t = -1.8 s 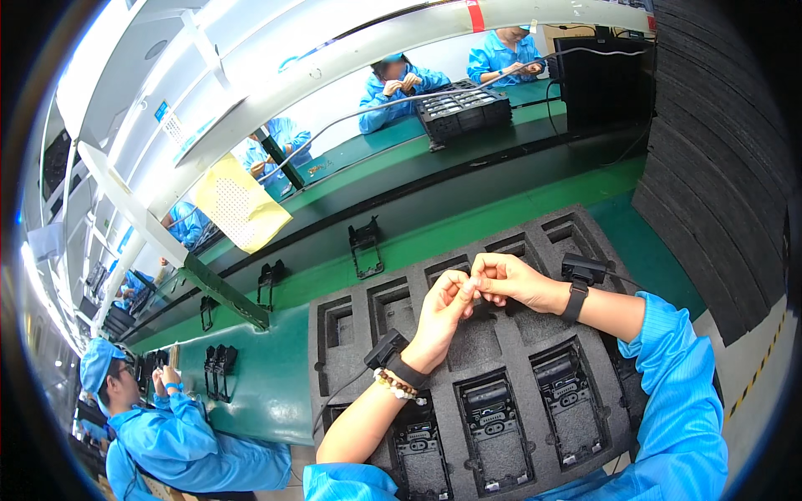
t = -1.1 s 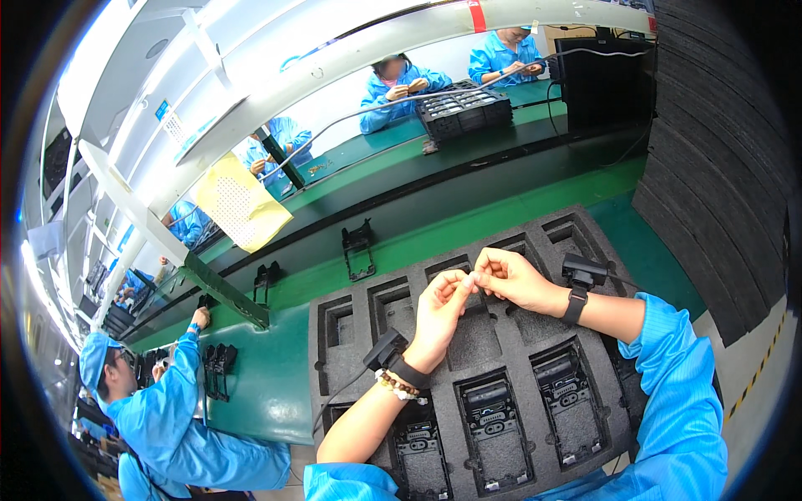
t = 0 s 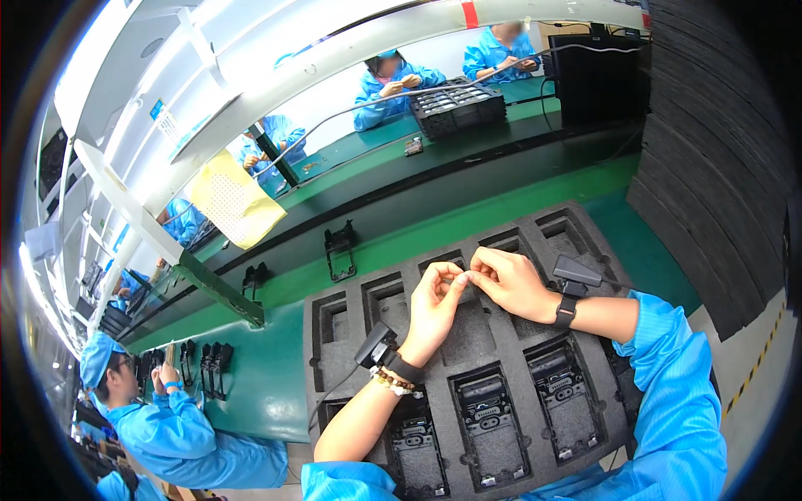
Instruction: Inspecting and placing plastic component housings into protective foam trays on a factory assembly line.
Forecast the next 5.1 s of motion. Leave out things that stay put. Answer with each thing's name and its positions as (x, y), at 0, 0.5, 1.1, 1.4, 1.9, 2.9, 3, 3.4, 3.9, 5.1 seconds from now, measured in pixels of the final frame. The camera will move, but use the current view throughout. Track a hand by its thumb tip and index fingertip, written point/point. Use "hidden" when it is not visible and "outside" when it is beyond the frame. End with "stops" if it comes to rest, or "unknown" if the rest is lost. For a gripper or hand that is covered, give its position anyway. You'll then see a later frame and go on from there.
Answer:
left hand: (465, 277)/(462, 271) (466, 280)/(460, 274) (464, 289)/(462, 283) (463, 290)/(462, 288) (463, 289)/(463, 289) (465, 282)/(463, 284) (466, 282)/(464, 286) (455, 275)/(455, 275) (456, 273)/(459, 269) (464, 277)/(464, 267)
right hand: (470, 274)/(479, 272) (475, 278)/(479, 272) (476, 289)/(480, 284) (476, 291)/(479, 285) (472, 289)/(477, 285) (471, 285)/(472, 279) (469, 285)/(469, 278) (469, 282)/(465, 272) (473, 281)/(468, 268) (469, 274)/(463, 260)

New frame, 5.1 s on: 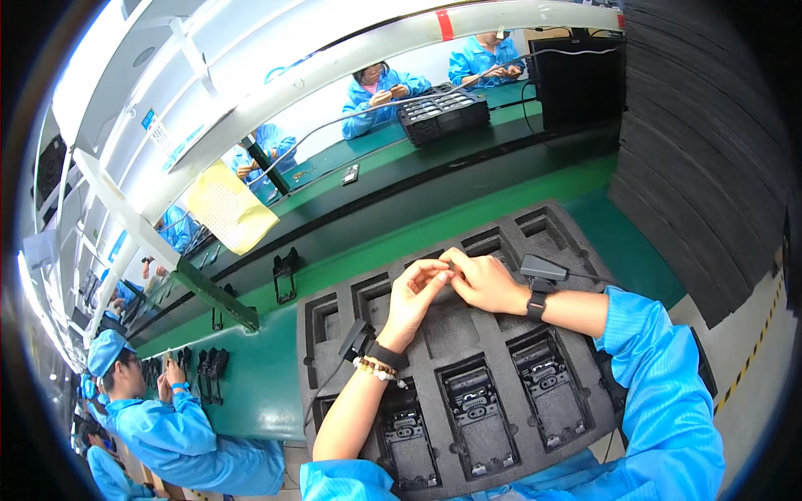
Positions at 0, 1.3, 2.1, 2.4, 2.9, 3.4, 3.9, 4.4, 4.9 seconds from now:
black plastic housing: (407, 443) (407, 443) (316, 378) (378, 288) (382, 267) (372, 254) (379, 263) (381, 264) (367, 267)
black plastic housing: (608, 363) (608, 363) (649, 295) (494, 234) (428, 234) (424, 233) (433, 239) (413, 239) (427, 230)
left hand: (447, 276)/(447, 267) (384, 434)/(368, 400) (293, 358)/(284, 300) (371, 287)/(374, 253) (390, 279)/(388, 248) (387, 284)/(385, 250) (352, 258)/(385, 239) (400, 268)/(360, 243) (362, 261)/(379, 254)
right hand: (452, 274)/(446, 261) (630, 359)/(624, 322) (652, 268)/(637, 239) (489, 234)/(480, 214) (432, 247)/(423, 205) (438, 254)/(428, 210) (453, 202)/(422, 217) (431, 226)/(411, 226) (441, 216)/(414, 224)

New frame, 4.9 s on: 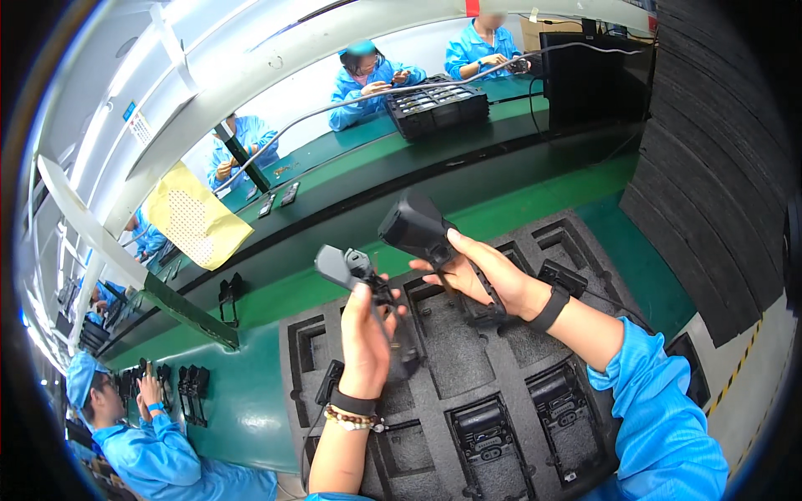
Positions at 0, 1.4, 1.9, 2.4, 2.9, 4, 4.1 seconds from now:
black plastic housing: (366, 301) (362, 283) (372, 274) (377, 275) (311, 236) (192, 324) (192, 324)
black plastic housing: (439, 250) (434, 237) (444, 242) (447, 242) (438, 203) (283, 290) (283, 290)
left hand: (356, 284)/(375, 272) (338, 283)/(360, 267) (385, 295)/(352, 263) (399, 302)/(362, 259) (327, 234)/(287, 223) outside/(488, 495) outside/(493, 493)
right hand: (452, 230)/(418, 237) (454, 235)/(437, 216) (453, 233)/(416, 255) (448, 244)/(418, 249) (447, 183)/(438, 193) (582, 434)/(577, 387) (595, 421)/(594, 377)

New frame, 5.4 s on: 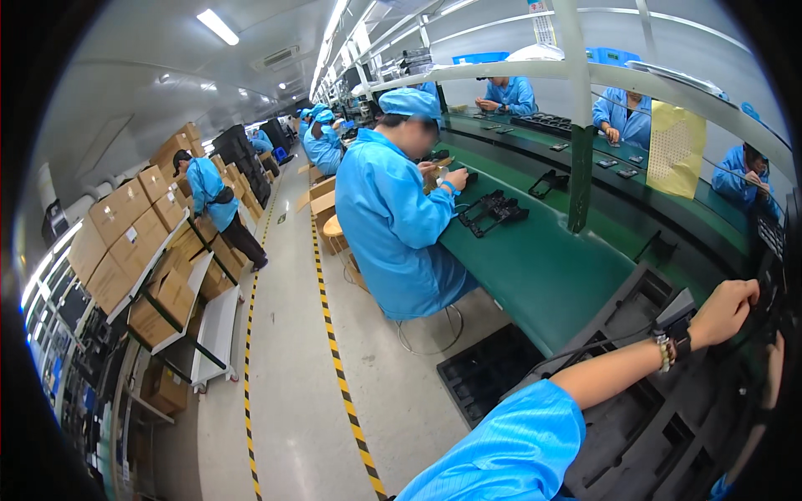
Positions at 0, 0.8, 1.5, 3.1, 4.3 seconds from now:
black plastic housing: (749, 319) (714, 333) (708, 327) (701, 311) (713, 320)
black plastic housing: (773, 307) (748, 330) (739, 332) (743, 319) (741, 341)
left hand: (747, 298)/(750, 297) (706, 317)/(720, 316) (706, 293)/(726, 308) (698, 297)/(696, 300) (711, 297)/(713, 306)
right hand: (768, 349)/(772, 330) (750, 340)/(748, 322) (758, 330)/(742, 309) (756, 330)/(744, 317) (749, 349)/(749, 335)

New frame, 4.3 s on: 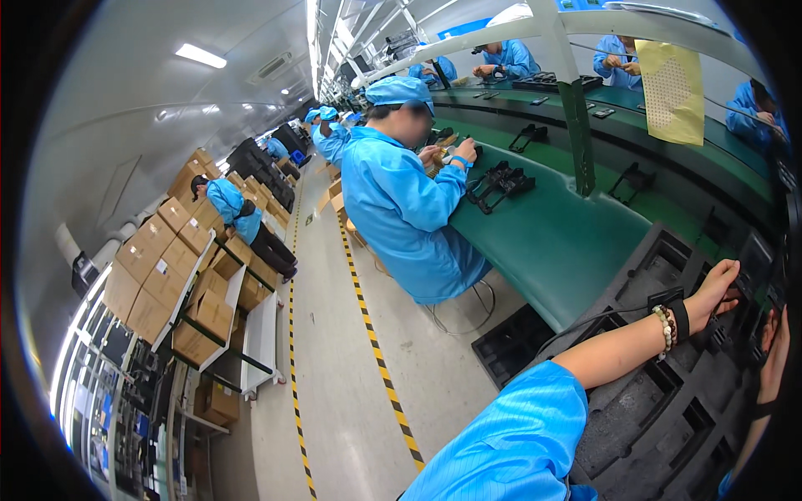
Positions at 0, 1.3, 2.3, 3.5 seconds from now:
black plastic housing: (742, 286) (748, 291) (758, 292) (732, 278)
left hand: (738, 259)/(740, 270) (742, 266)/(745, 274) (751, 270)/(753, 277) (740, 292)/(733, 253)

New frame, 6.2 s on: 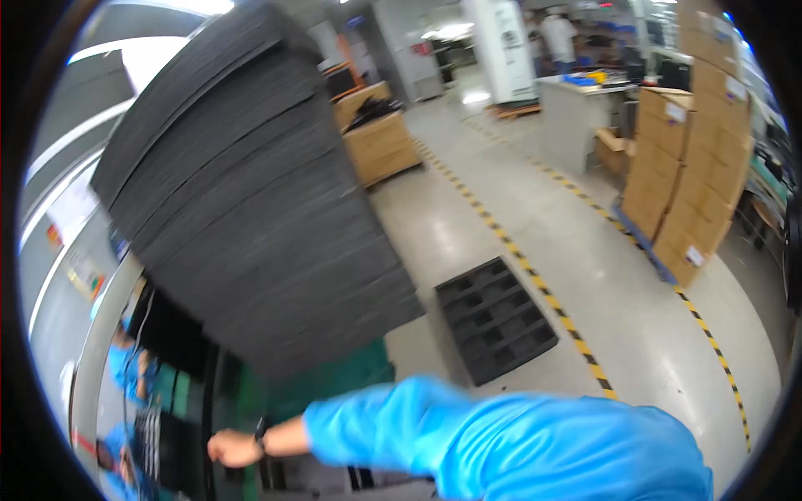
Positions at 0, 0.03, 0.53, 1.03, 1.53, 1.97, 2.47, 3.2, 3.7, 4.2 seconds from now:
dark gray ten-slot foam tray: (351, 478) (351, 478) outside (333, 497) (479, 320) (501, 300) (497, 319) (492, 295) (522, 264) (478, 317)
right hand: (226, 453)/(218, 453) (235, 464)/(226, 464) (390, 443)/(366, 416) (455, 396)/(424, 366) (526, 367)/(517, 362) (541, 379)/(536, 387) (513, 370)/(521, 372) (514, 342)/(520, 333) (513, 333)/(513, 333) (456, 281)/(455, 277)

